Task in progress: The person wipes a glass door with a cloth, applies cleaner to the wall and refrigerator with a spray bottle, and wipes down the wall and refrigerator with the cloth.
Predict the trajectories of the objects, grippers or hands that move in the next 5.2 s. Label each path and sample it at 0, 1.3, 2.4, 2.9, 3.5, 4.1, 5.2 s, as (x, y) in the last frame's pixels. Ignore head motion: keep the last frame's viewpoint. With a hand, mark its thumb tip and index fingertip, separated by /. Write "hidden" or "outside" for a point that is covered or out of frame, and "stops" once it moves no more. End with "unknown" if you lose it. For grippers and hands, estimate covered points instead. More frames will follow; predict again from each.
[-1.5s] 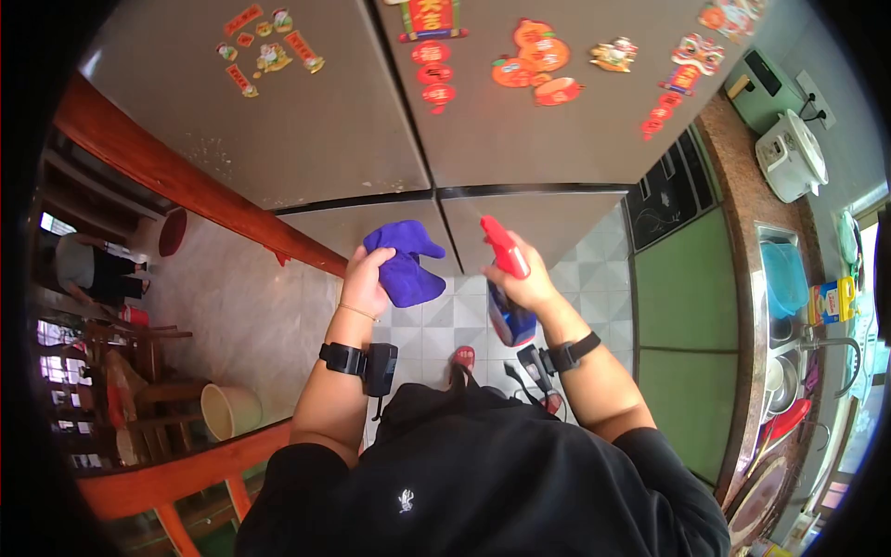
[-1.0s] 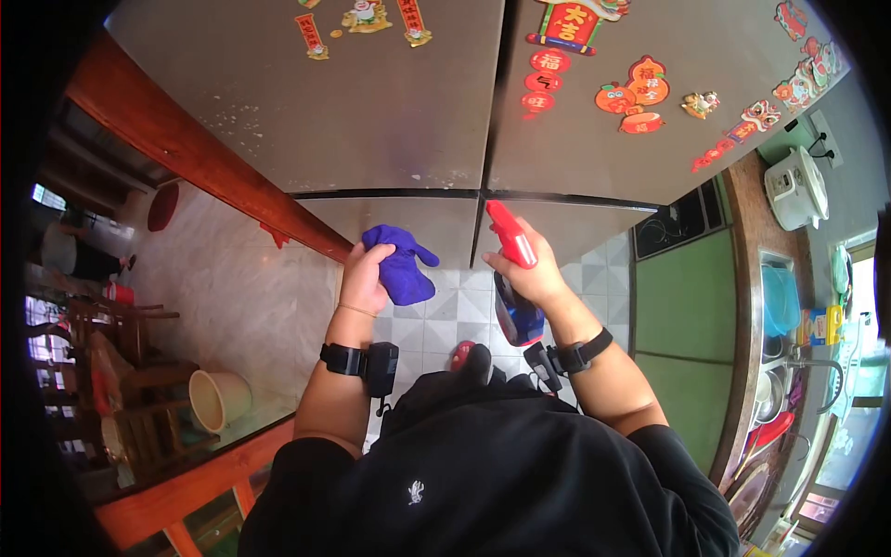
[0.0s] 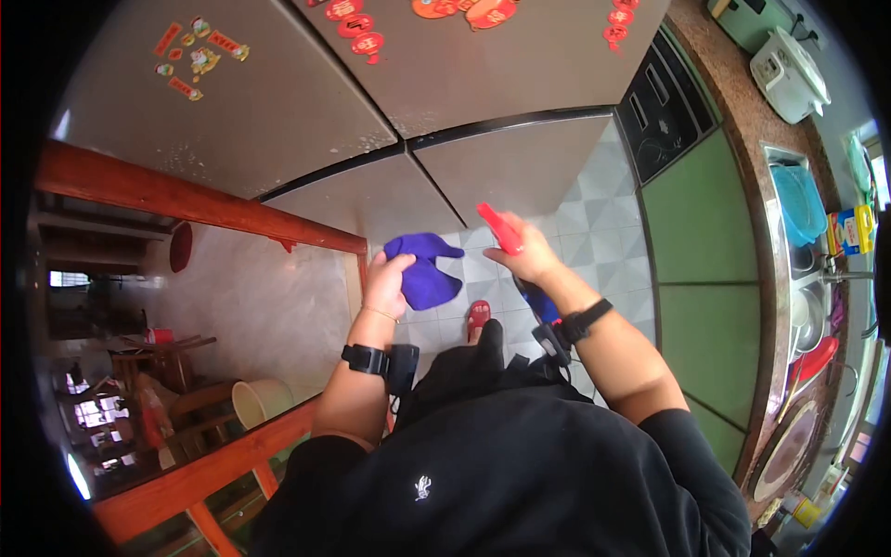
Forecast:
purple cloth: (425, 270) (547, 294) (577, 334) (163, 100) (192, 164) (126, 116) (250, 34)
blue spray bottle with red trigger: (526, 274) (750, 402) hidden hidden hidden hidden (775, 503)
left hand: (411, 253)/(412, 238) (547, 258)/(552, 256) (602, 305)/(591, 288) (240, 249)/(245, 240) (175, 283)/(177, 276) (204, 294)/(206, 291) (175, 279)/(176, 272)
right hand: (487, 251)/(495, 218) (745, 370)/(756, 365) (727, 355)/(745, 329) unknown

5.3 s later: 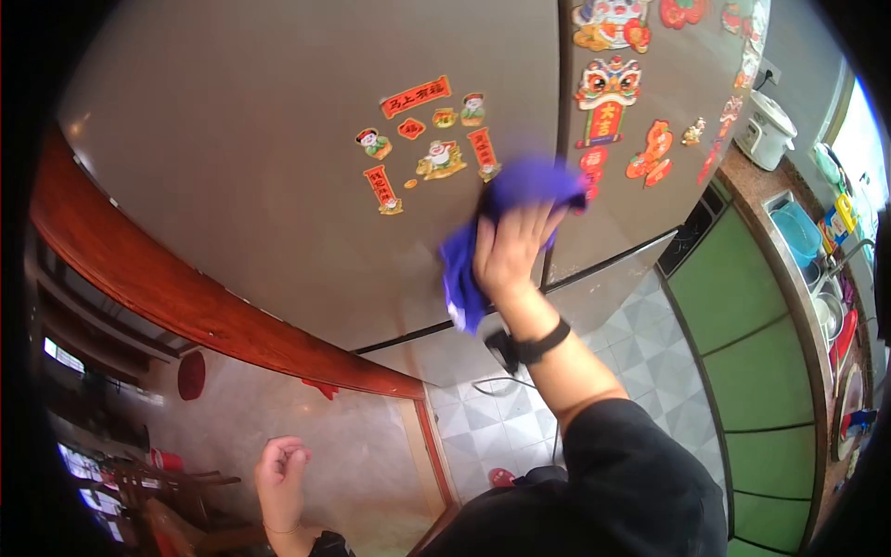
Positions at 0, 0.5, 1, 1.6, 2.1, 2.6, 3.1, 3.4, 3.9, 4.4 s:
purple cloth: (508, 223) (493, 6) (546, 320) (579, 195) (522, 296) (518, 297) (332, 337) (459, 310) (530, 306) (528, 309)
left hand: (298, 450)/(296, 440) (195, 421)/(191, 400) (299, 295)/(299, 279) (322, 336)/(313, 316) (387, 353)/(358, 339) (378, 352)/(355, 339) (337, 374)/(316, 366) (369, 359)/(350, 348) (383, 334)/(361, 328) (379, 336)/(363, 328)
right hand: (477, 210)/(507, 175) outside (553, 334)/(533, 323) (525, 215)/(526, 190) (514, 307)/(496, 303) (494, 297)/(497, 285) (352, 354)/(337, 343) (453, 322)/(444, 310) (512, 307)/(517, 293) (513, 303)/(523, 288)

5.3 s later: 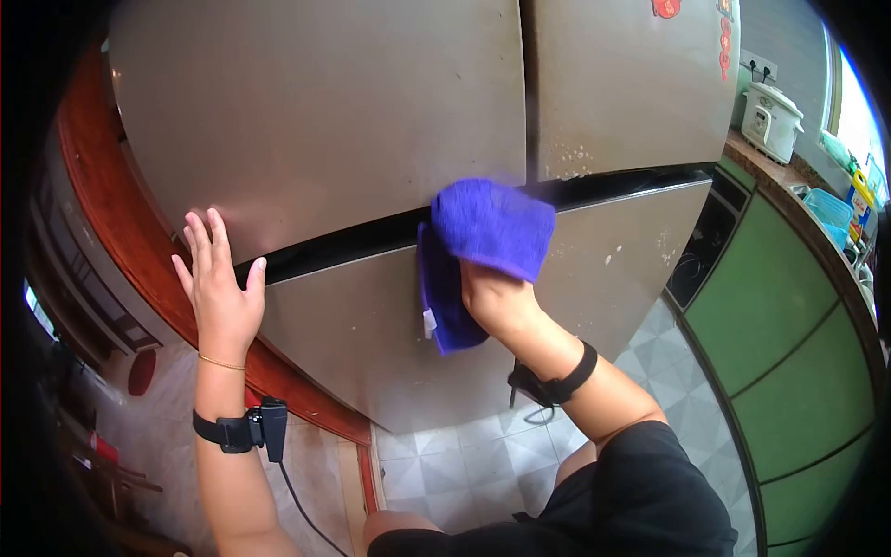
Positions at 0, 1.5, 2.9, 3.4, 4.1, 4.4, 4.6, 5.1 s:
purple cloth: (483, 245) (571, 201) (703, 194) (658, 213) (531, 233) (394, 291) (304, 319) (271, 308)
right hand: (462, 235)/(447, 198) (566, 204)/(563, 171) (710, 161)/(707, 153) (656, 178)/(663, 176) (491, 243)/(498, 212) (347, 285)/(356, 248) (313, 299)/(278, 266) (268, 309)/(244, 287)

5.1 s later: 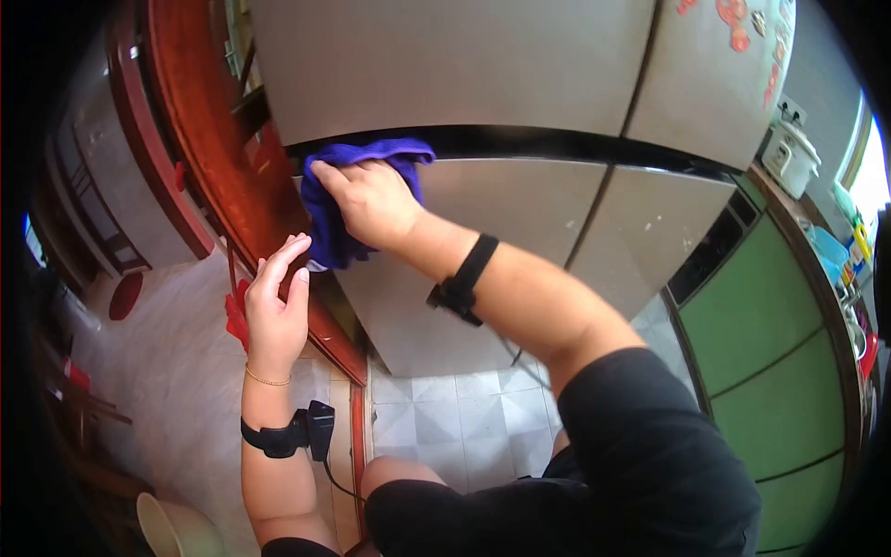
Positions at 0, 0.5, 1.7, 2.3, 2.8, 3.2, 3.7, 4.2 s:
purple cloth: (351, 192) (607, 197) (626, 191) (657, 192) (653, 235) (671, 275) (705, 249) (635, 301)
left hand: (298, 267)/(306, 237) (305, 286)/(310, 257) (486, 208)/(520, 152) (514, 198)/(505, 145) (521, 202)/(502, 142) (505, 203)/(484, 139) (507, 209)/(503, 143) (502, 209)/(482, 137)
right hand: (346, 192)/(326, 164) (610, 207)/(605, 176) (595, 209)/(610, 186) (647, 198)/(655, 181) (644, 216)/(671, 217) (670, 262)/(678, 264) (716, 232)/(721, 226) (643, 285)/(656, 285)

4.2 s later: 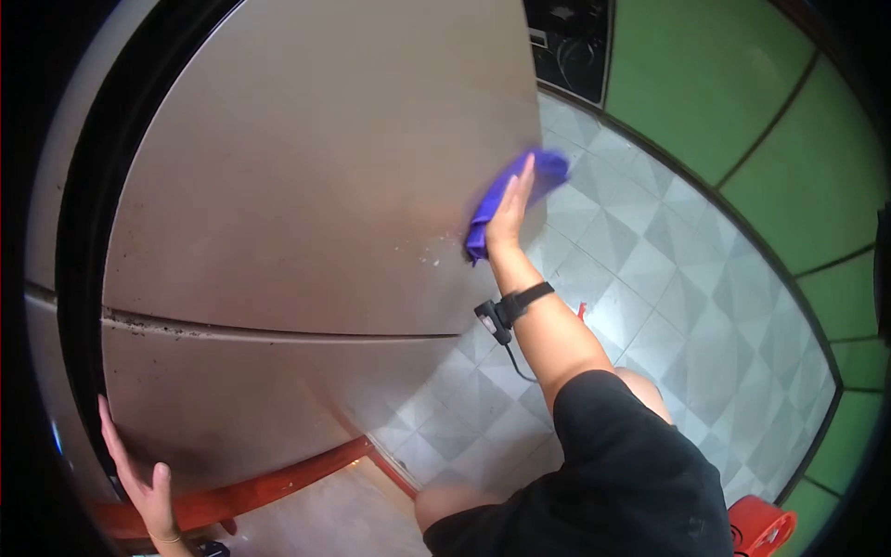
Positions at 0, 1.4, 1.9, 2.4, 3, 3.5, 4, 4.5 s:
purple cloth: (510, 195) hidden (531, 185) (549, 137) (535, 170) (435, 275) (300, 247) (467, 296)

